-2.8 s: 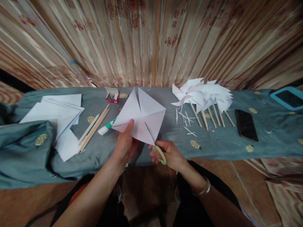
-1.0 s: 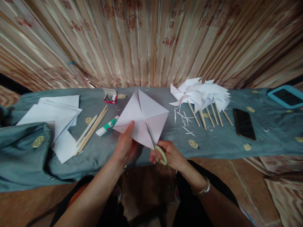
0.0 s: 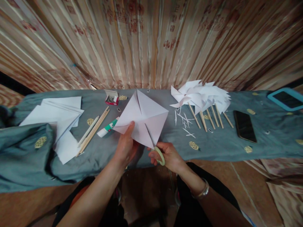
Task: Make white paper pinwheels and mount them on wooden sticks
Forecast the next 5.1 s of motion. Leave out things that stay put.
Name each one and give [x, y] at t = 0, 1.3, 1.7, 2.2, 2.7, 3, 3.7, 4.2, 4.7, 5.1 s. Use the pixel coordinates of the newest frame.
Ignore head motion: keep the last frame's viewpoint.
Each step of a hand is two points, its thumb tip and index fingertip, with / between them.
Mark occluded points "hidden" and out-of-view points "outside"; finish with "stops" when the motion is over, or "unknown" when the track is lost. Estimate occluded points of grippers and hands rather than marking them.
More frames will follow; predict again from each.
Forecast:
white paper square with diagonal slits: [143, 119] [156, 139] [151, 129] [132, 114] [136, 116] [137, 116] [137, 116] [136, 116] stops
scissors with pale green handles: [155, 148] [180, 135] [170, 130] [162, 146] [154, 155] stops
left hand: [135, 123]/[136, 120] [139, 129]/[149, 130] [155, 139]/[151, 130] [139, 123]/[132, 118] [142, 124]/[136, 119] [144, 126]/[139, 118] [143, 125]/[137, 117] [142, 125]/[135, 116] [142, 124]/[135, 118] [139, 125]/[132, 117]
right hand: [146, 156]/[148, 153] [171, 146]/[173, 136] [160, 135]/[164, 129] [154, 153]/[152, 148] [147, 167]/[147, 162] [147, 166]/[148, 161] stops

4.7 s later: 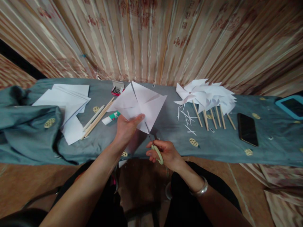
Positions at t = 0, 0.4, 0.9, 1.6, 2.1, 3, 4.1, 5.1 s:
white paper square with diagonal slits: [139, 106] [138, 107] [141, 109] [144, 109] [145, 111] [146, 110] [150, 114] [150, 113]
scissors with pale green handles: [153, 144] [153, 144] [155, 144] [156, 143] [157, 142] [157, 141] [161, 141] [161, 141]
left hand: [145, 114]/[139, 108] [143, 114]/[136, 107] [145, 117]/[139, 109] [147, 119]/[141, 110] [148, 121]/[144, 117] [148, 119]/[144, 117] [152, 123]/[147, 120] [151, 123]/[147, 119]
right hand: [144, 154]/[148, 150] [145, 153]/[148, 149] [146, 152]/[149, 148] [146, 152]/[150, 147] [147, 152]/[150, 146] [147, 151]/[151, 146] [149, 148]/[154, 149] [149, 148]/[153, 148]

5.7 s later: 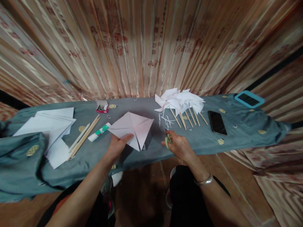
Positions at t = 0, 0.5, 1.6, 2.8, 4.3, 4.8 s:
scissors with pale green handles: [167, 137] [173, 133] [169, 131] stops
green and white glue stick: [102, 130] [102, 130] [99, 132] [133, 127] [139, 124] [139, 125]
white glue stick cap: [92, 137] [92, 137] hidden [107, 142] [107, 128] [107, 128]
left hand: [133, 134]/[130, 128] [124, 133]/[116, 120] [99, 139]/[101, 131] [115, 142]/[115, 139] [140, 152]/[141, 139] [141, 153]/[141, 141]
right hand: [163, 142]/[165, 133] [174, 133]/[176, 129] [171, 132]/[174, 131] [137, 121]/[137, 126] [139, 123]/[143, 125] [139, 124]/[143, 126]

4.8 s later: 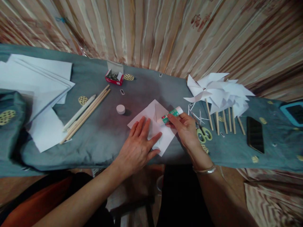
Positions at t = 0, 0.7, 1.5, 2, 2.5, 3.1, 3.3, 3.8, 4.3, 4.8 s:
green and white glue stick: [171, 116] [169, 115] [173, 115] [156, 119] [154, 116] [154, 117] [157, 119] [163, 124] [186, 118] [174, 119]
left hand: [158, 151]/[161, 135] [159, 151]/[161, 135] [159, 142]/[158, 126] [161, 123]/[159, 114] [157, 115]/[157, 113] [156, 115]/[157, 113] [162, 120]/[160, 116] [170, 132]/[169, 117] [159, 147]/[163, 133] [158, 152]/[162, 137]
right hand: [168, 114]/[169, 117] [165, 117]/[167, 115] [174, 117]/[176, 113] [167, 121]/[160, 118] [168, 123]/[161, 125] [169, 123]/[160, 129] [170, 125]/[159, 124] [173, 124]/[170, 123] [186, 116]/[183, 116] [170, 119]/[171, 118]

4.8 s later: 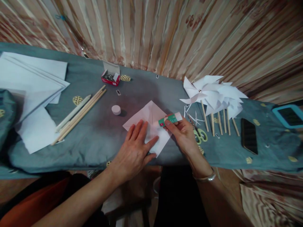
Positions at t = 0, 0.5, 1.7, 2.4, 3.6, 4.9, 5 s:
green and white glue stick: [169, 120] [166, 117] [159, 115] [158, 120] [165, 117] [159, 120] [160, 121]
right hand: [165, 120]/[167, 119] [159, 119]/[163, 118] [152, 120]/[156, 120] [152, 125]/[156, 124] [158, 123]/[162, 122] [152, 126]/[155, 123] [153, 127]/[156, 123]

